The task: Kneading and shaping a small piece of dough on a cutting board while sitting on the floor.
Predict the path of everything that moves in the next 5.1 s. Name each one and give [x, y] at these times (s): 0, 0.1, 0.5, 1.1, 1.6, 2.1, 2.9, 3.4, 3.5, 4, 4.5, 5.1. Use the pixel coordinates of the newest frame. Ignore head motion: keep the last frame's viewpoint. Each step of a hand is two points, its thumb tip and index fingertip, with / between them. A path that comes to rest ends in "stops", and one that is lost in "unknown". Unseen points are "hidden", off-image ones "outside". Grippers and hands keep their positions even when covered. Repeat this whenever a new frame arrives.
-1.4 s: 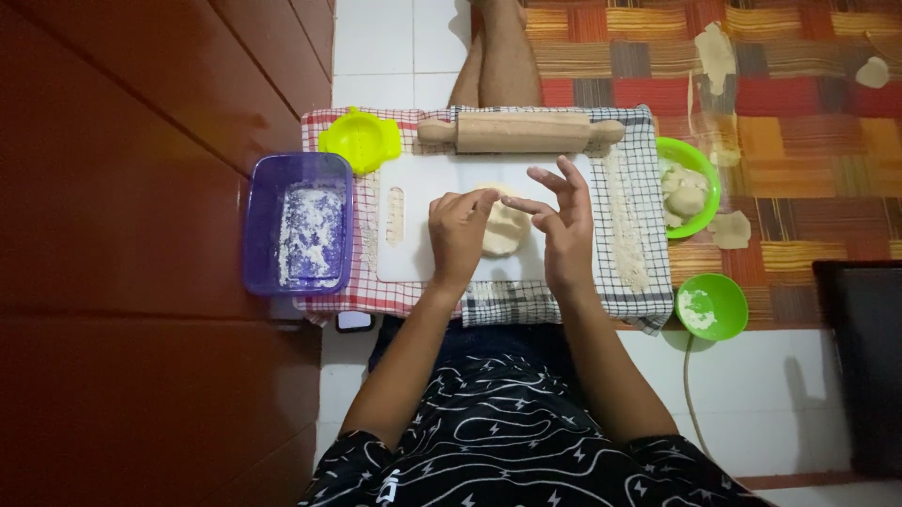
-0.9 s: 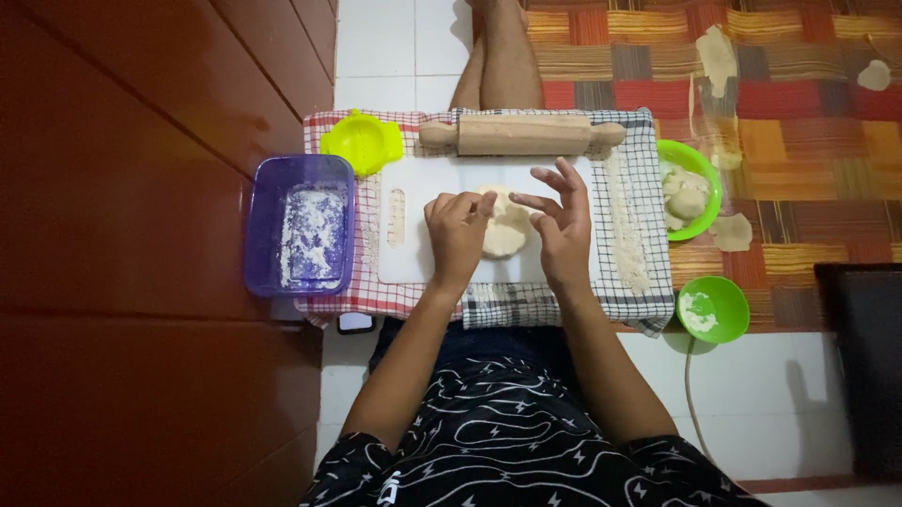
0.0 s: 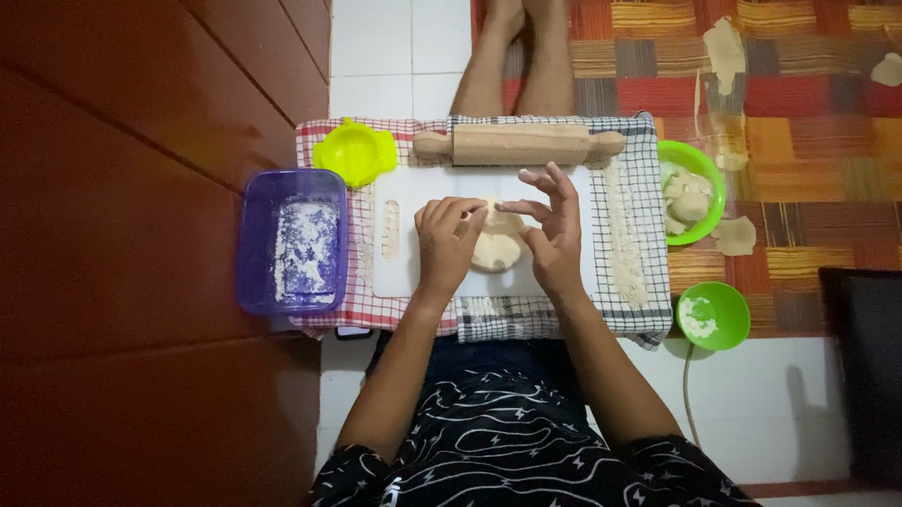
small flattened piece of dough: [493, 237] [494, 236] [488, 236] [492, 237] [498, 234] [497, 226] [496, 227] [499, 227] [500, 227] [504, 225] [509, 222] [495, 237]
left hand: [488, 211]/[485, 208] [485, 209]/[485, 206] [502, 231]/[491, 217] [485, 229]/[484, 231] [483, 213]/[487, 221] [488, 224]/[476, 211] [493, 215]/[461, 185] [494, 210]/[467, 183] [504, 207]/[477, 178] [524, 217]/[497, 187] [535, 219]/[515, 192] [485, 199]/[501, 192]
right hand: [525, 235]/[551, 163] [525, 238]/[552, 163] [518, 246]/[543, 174] [508, 257]/[531, 190] [509, 255]/[539, 190] [533, 209]/[551, 157] [526, 213]/[539, 167] [527, 212]/[535, 172] [528, 211]/[536, 172] [540, 200]/[546, 173] [538, 212]/[551, 179] [475, 279]/[534, 199]

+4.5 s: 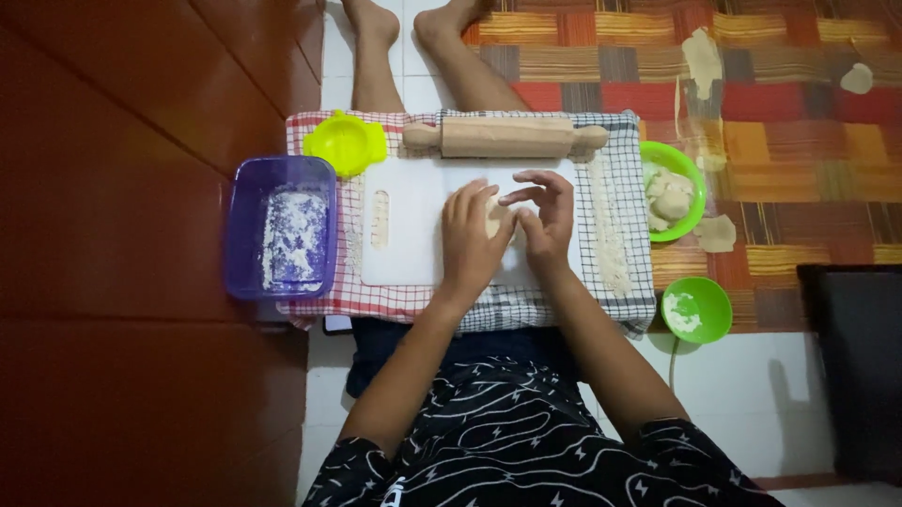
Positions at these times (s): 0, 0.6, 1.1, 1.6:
small flattened piece of dough: [492, 218] [478, 232] [476, 232] [487, 239]
left hand: [517, 215]/[497, 189] [468, 195]/[483, 188] [446, 186]/[464, 214] [480, 190]/[487, 180]
right hand: [520, 208]/[533, 175] [457, 275]/[516, 195] [463, 284]/[519, 198] [467, 253]/[522, 187]

